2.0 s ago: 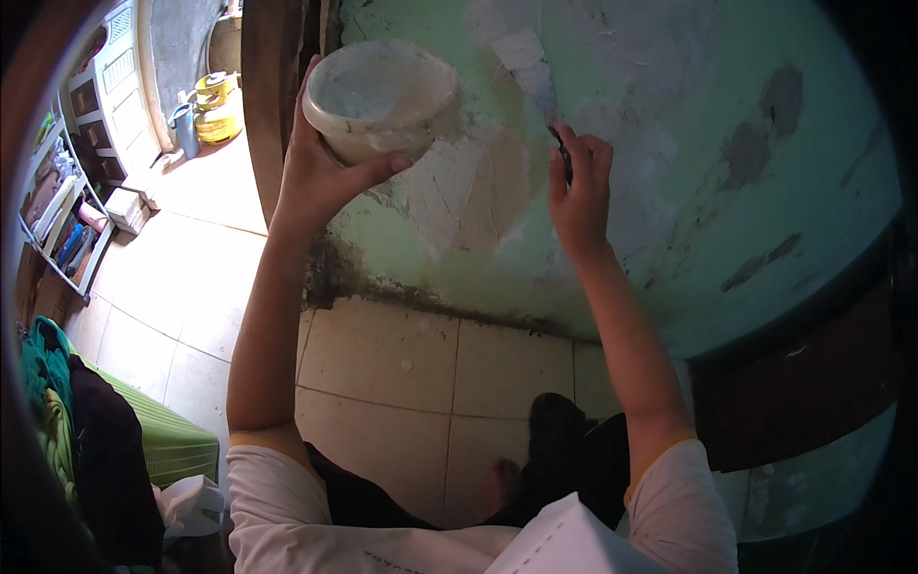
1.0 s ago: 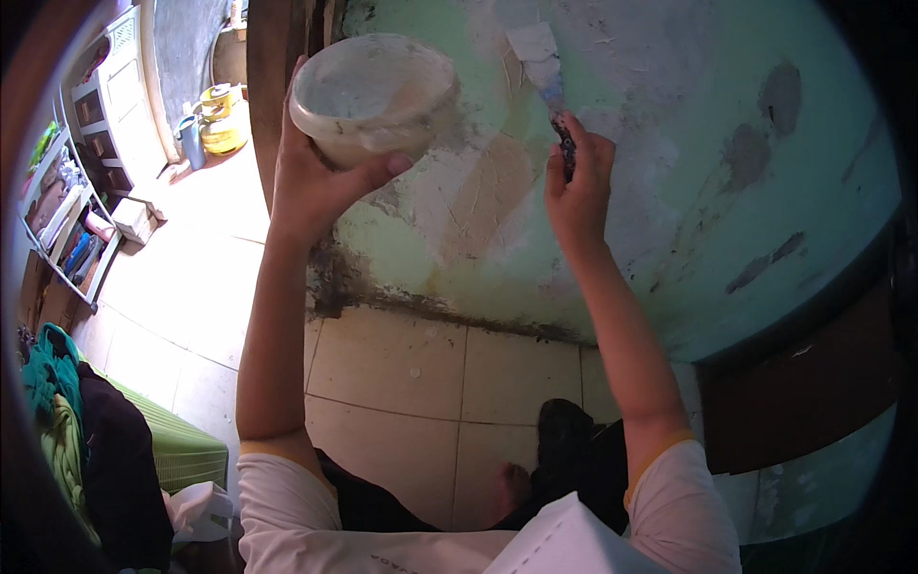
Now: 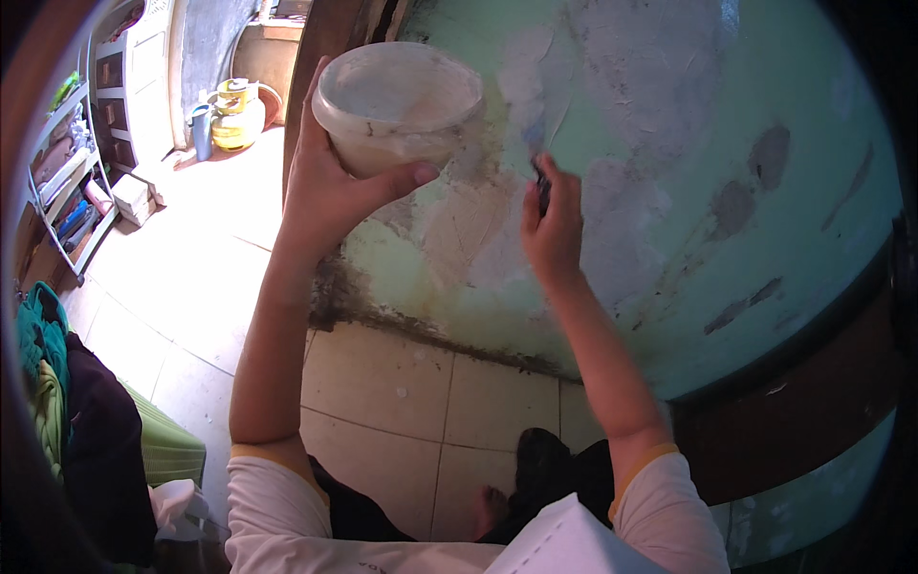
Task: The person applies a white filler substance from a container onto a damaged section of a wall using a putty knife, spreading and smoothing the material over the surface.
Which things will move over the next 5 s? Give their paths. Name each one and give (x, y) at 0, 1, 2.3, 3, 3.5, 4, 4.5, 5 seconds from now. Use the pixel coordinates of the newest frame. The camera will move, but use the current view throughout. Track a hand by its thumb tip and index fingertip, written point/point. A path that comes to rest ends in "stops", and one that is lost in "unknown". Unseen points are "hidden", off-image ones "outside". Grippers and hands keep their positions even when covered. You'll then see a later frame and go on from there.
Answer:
white plastic filler tub: (397, 109) (436, 133) (414, 129) (427, 139) (433, 141) (438, 143) (446, 149) (434, 140)
black-handled putty knife: (535, 141) (563, 124) (560, 167) (544, 98) (540, 147) (546, 196) (556, 197) (547, 171)
left hand: (430, 173)/(335, 76) (466, 202)/(371, 81) (443, 189)/(351, 79) (458, 200)/(368, 87) unknown
right hand: (533, 184)/(547, 155) (557, 175)/(572, 146) (554, 218)/(569, 190) (536, 150)/(551, 121) (535, 196)/(550, 165) (543, 235)/(555, 208) (547, 237)/(560, 213) (536, 221)/(551, 196)

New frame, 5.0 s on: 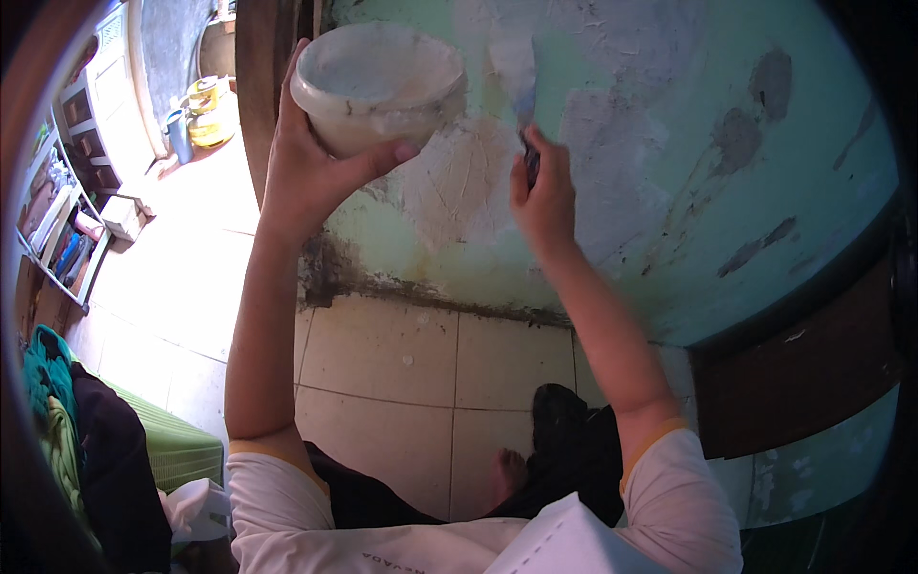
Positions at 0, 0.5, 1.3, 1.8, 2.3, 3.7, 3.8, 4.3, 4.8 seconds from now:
white plastic filler tub: (377, 90) (379, 94) (386, 125) (386, 93) (526, 231) (601, 278) (604, 281) (643, 255) (611, 259)
black-handled putty knife: (524, 109) (542, 99) (525, 198) (503, 308) (625, 271) (699, 264) (704, 268) (701, 251) (641, 270)
left hand: (413, 151)/(309, 52) (417, 157)/(312, 55) (416, 145)/(361, 101) (441, 132)/(345, 76) (553, 298)/(464, 164) (600, 344)/(552, 214) (602, 345)/(553, 215) (624, 307)/(618, 199) (609, 314)/(564, 206)
right hand: (519, 165)/(531, 136) (527, 158)/(544, 133) (527, 238)/(536, 208) (525, 336)/(529, 314) (641, 306)/(636, 287) (728, 264)/(729, 260) (729, 264)/(730, 259) (721, 239)/(717, 243) (680, 275)/(672, 275)

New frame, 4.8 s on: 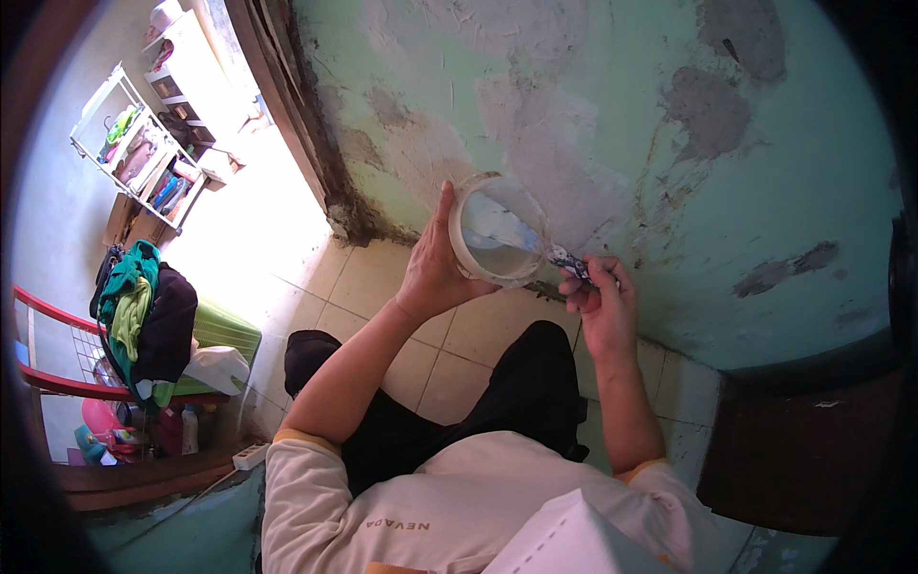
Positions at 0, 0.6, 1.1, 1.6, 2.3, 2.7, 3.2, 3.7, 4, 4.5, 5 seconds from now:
white plastic filler tub: (499, 231) (497, 218) (488, 219) (491, 228) (495, 235) (491, 232) (483, 227) (476, 221) stops
black-handled putty knife: (542, 248) (633, 197) (761, 127) (773, 111) (792, 134) (772, 101) (781, 105) (806, 118) (785, 74) (793, 99) (774, 141)
right hand: (595, 263)/(588, 261) (670, 240)/(662, 226) (794, 180)/(783, 172) (809, 152)/(803, 156) (823, 168)/(816, 173) (808, 143)/(800, 151) (811, 150)/(801, 158) (825, 179)/(819, 173) (793, 125)/(802, 101) (795, 144)/(806, 121) (763, 184)/(779, 164)

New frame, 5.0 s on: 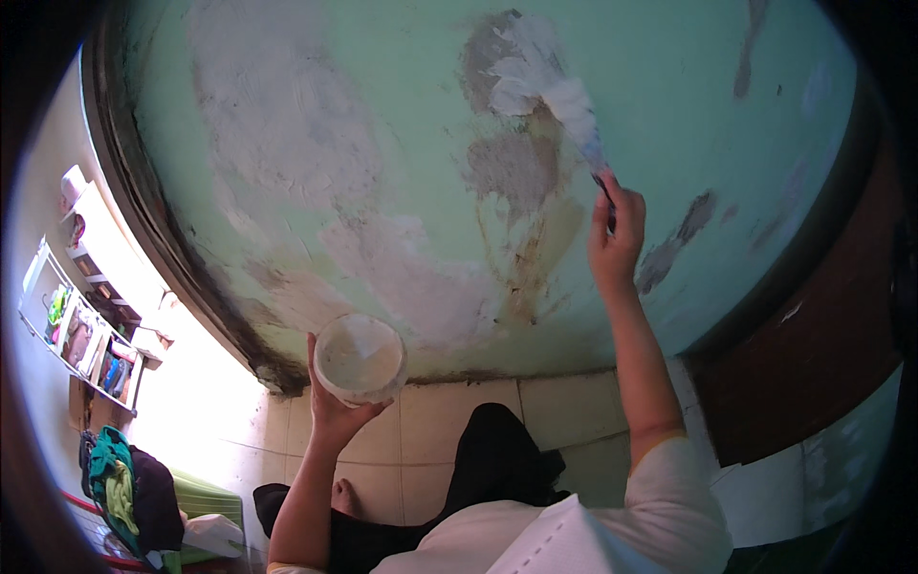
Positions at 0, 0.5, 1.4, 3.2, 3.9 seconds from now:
white plastic filler tub: (360, 360) (360, 364) (366, 363) (352, 365) (363, 384)
black-handled putty knife: (590, 151) (589, 183) (562, 180) (491, 244) (389, 388)
left hand: (390, 401)/(308, 334) (391, 404)/(308, 337) (396, 405)/(314, 334) (384, 402)/(295, 338) (383, 427)/(296, 355)
right hand: (597, 195)/(602, 169) (589, 224)/(596, 199) (563, 222)/(571, 197) (498, 291)/(504, 264) (424, 392)/(415, 378)

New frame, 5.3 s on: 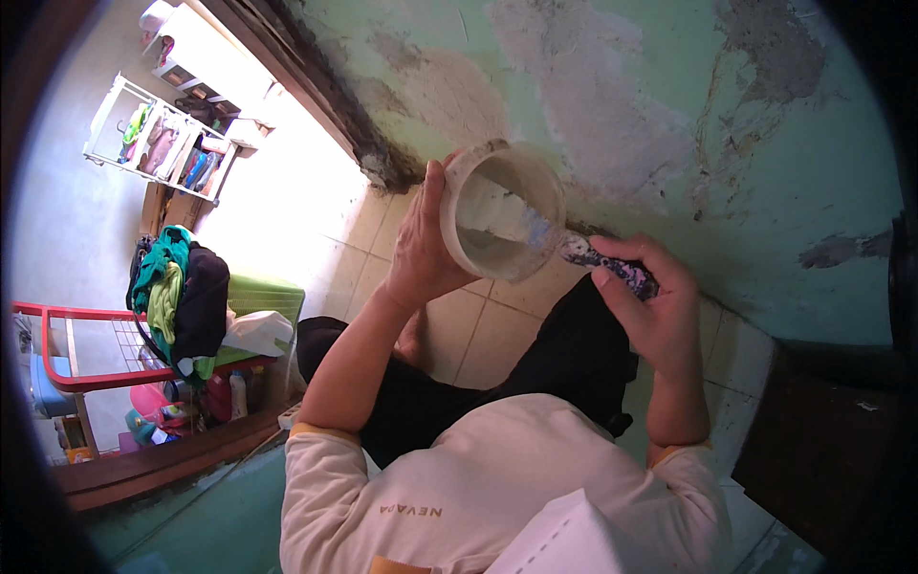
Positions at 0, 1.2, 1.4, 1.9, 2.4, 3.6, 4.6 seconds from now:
white plastic filler tub: (501, 212) (483, 158) (477, 155) (473, 162) (479, 163) (485, 174) (488, 172)
black-handled putty knife: (556, 240) (576, 180) (607, 144) hidden hidden hidden (821, 51)
left hand: (502, 261)/(430, 159) (505, 215)/(406, 111) (508, 218)/(409, 114) (501, 221)/(399, 119) (505, 224)/(407, 120) (507, 241)/(412, 124) (509, 238)/(419, 120)
right hand: (599, 271)/(600, 245) (616, 230)/(623, 206) (657, 195)/(662, 169) unknown

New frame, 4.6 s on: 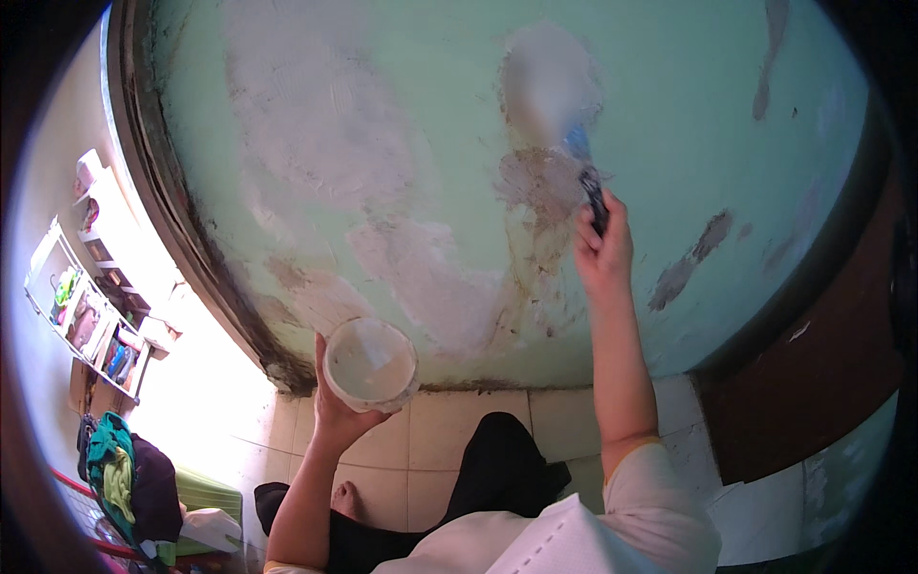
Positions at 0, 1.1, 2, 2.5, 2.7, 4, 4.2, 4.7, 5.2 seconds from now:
black-handled putty knife: (581, 155) (552, 149) (574, 175) (570, 182) (567, 111) (608, 160) (591, 90) (589, 162) (563, 209)
right hand: (607, 192)/(598, 202) (564, 194)/(566, 165) (576, 218)/(582, 193) (577, 220)/(582, 195) (580, 156)/(585, 126) (610, 206)/(619, 182) (602, 141)/(608, 112) (593, 208)/(602, 181) (564, 245)/(572, 222)

